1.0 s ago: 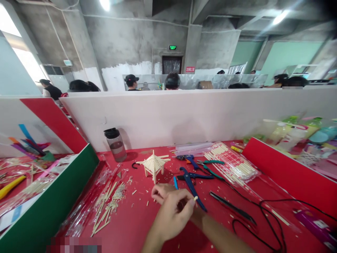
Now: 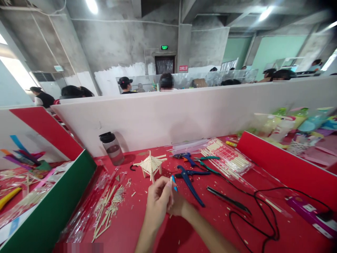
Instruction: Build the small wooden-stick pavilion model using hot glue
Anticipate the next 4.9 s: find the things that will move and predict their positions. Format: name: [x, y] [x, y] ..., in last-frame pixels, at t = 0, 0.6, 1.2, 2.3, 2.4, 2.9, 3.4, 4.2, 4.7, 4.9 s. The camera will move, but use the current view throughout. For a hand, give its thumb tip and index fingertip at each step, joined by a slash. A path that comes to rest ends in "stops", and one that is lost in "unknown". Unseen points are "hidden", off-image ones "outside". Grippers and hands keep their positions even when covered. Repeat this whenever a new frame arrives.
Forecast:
left hand: [156, 179]/[159, 188] [156, 177]/[156, 186] [160, 180]/[161, 186] [160, 182]/[157, 192] [160, 182]/[157, 192] [160, 179]/[160, 182] [159, 180]/[155, 180] [162, 180]/[155, 180] [163, 181]/[156, 181] [163, 183]/[157, 181]
right hand: [139, 194]/[136, 194] [158, 177]/[156, 179] [158, 179]/[157, 180] [161, 176]/[160, 178] [162, 174]/[162, 177] [164, 175]/[163, 176] [160, 178]/[160, 179] [162, 180]/[161, 180] stops

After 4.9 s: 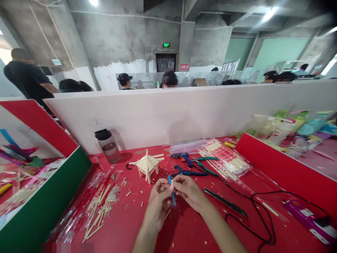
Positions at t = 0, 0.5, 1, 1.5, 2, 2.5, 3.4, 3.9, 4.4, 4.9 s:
short wooden stick piece: [172, 183] [172, 184] [173, 175] [167, 160] [161, 158] stops
left hand: [159, 184]/[153, 182] [159, 185]/[154, 182] [159, 183]/[152, 181] [139, 152]/[142, 151] [143, 158]/[145, 160] [142, 158]/[143, 162] stops
right hand: [158, 182]/[158, 182] [159, 184]/[158, 184] [160, 174]/[160, 176] [157, 158]/[159, 159] [155, 156]/[157, 158] [154, 156]/[156, 158] [152, 155]/[155, 158] [152, 155]/[151, 157] stops

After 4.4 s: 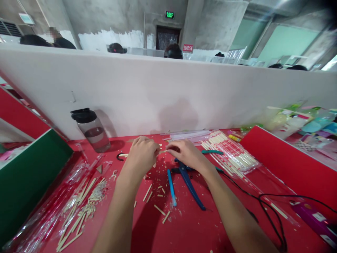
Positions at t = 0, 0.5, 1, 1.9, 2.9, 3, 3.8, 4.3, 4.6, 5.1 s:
wooden-stick pavilion model: [152, 161] [153, 160] [153, 160] [153, 160] [146, 158] stops
left hand: [138, 151]/[140, 155] [139, 151]/[141, 155] [138, 151]/[141, 155] [139, 151]/[142, 154] [128, 151]/[127, 145] stops

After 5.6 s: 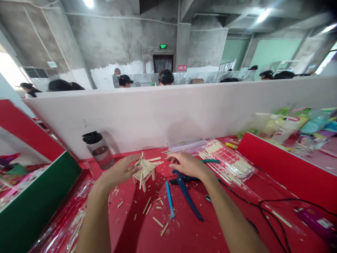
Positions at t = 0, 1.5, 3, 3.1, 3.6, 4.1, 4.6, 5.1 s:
left hand: [128, 163]/[127, 157] [124, 165]/[120, 163] [125, 162]/[120, 162] [126, 164]/[120, 161] [127, 166]/[124, 160] stops
right hand: [156, 163]/[151, 158] [152, 197]/[153, 199] [149, 164]/[147, 164] [148, 164]/[146, 165] [145, 165]/[143, 165] stops

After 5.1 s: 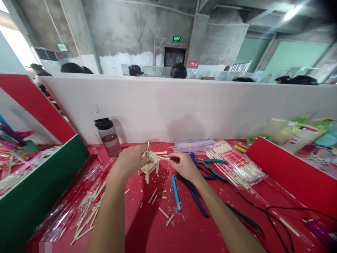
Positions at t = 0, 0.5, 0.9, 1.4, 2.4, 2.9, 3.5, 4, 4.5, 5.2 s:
wooden-stick pavilion model: [149, 162] [149, 162] [149, 162] [149, 162] [148, 163] [148, 163] [143, 169] [143, 159] [145, 159] [149, 161]
left hand: [136, 157]/[132, 152] [136, 157]/[133, 152] [136, 157]/[133, 151] [136, 157]/[133, 151] [126, 151]/[122, 149] [137, 160]/[132, 156] [126, 160]/[128, 155] [136, 149]/[122, 156] [136, 149]/[122, 153] [138, 154]/[126, 154]
right hand: [154, 158]/[150, 158] [155, 157]/[152, 158] [154, 158]/[152, 158] [157, 155]/[153, 156] [152, 177]/[149, 180] [152, 177]/[149, 178] [150, 178]/[147, 180] [149, 179]/[147, 181] [141, 175]/[140, 170] [151, 163]/[148, 163]

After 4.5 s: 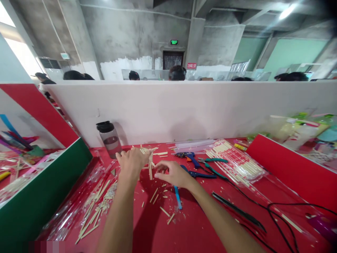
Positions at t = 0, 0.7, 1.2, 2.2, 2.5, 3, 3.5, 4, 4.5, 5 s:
wooden-stick pavilion model: [146, 160] [150, 161] [153, 163] [147, 162] [150, 164] [150, 164] [150, 167] [150, 166] [149, 169] [150, 169]
dark blue long-handled cutters: [192, 176] [192, 176] [192, 176] [192, 176] [192, 176] [192, 181] [197, 172] [177, 168] [169, 169] [168, 167]
left hand: [136, 150]/[123, 154] [138, 154]/[126, 155] [141, 156]/[129, 156] [129, 155]/[124, 154] [133, 146]/[132, 144] [137, 146]/[138, 147] [141, 146]/[141, 147] [142, 148]/[144, 148] [139, 150]/[141, 150] [138, 150]/[140, 150]
right hand: [141, 174]/[140, 169] [151, 163]/[148, 163] [156, 160]/[153, 160] [171, 175]/[172, 168] [171, 194]/[175, 166] [175, 182]/[178, 167] [178, 168]/[172, 159] [158, 159]/[154, 160] [155, 160]/[150, 165] [153, 161]/[150, 165]

